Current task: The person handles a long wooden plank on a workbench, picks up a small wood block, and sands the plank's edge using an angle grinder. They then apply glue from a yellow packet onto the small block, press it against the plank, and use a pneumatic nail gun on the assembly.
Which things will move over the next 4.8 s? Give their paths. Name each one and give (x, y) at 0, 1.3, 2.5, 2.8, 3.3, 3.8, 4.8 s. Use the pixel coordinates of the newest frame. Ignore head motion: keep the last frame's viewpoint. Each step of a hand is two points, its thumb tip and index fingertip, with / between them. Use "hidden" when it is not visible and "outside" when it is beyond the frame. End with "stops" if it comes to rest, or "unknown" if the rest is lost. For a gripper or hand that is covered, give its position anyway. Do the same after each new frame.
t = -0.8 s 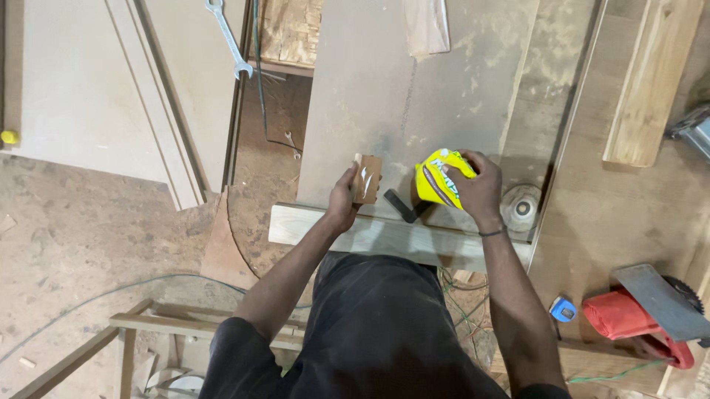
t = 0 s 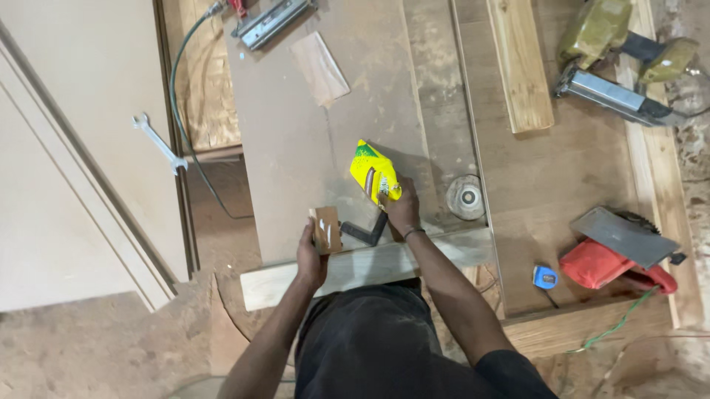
small wood block: (326, 229) (500, 307) outside outside outside outside (501, 397)
left hand: (309, 222)/(326, 218) (483, 283)/(507, 282) (520, 376)/(556, 390) (519, 372)/(554, 385) (511, 369)/(538, 380) (520, 379)/(554, 393) (493, 358)/(525, 368)
right hand: (377, 194)/(391, 168) (521, 315)/(513, 305) outside outside outside outside outside

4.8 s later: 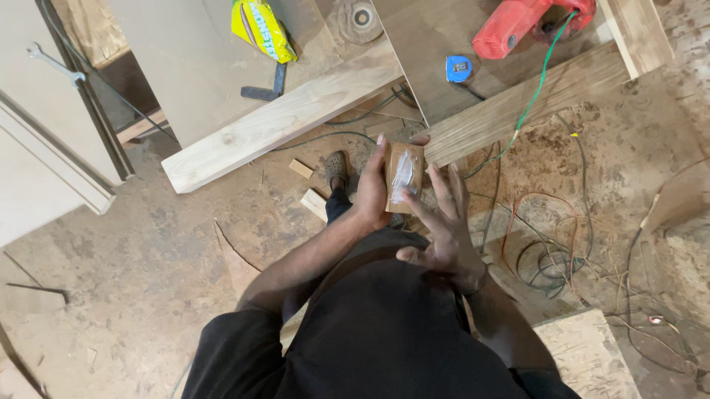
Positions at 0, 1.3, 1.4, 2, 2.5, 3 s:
small wood block: (405, 177) (410, 184) (415, 185) (426, 171) (444, 180) (435, 188)
left hand: (381, 137)/(424, 141) (392, 146)/(427, 153) (398, 148)/(431, 156) (413, 133)/(446, 149) (432, 137)/(467, 155) (424, 151)/(447, 159)
right hand: (398, 260)/(404, 195) (440, 250)/(434, 183) (442, 241)/(435, 175) (459, 236)/(466, 185) (504, 231)/(491, 155) (463, 238)/(464, 175)

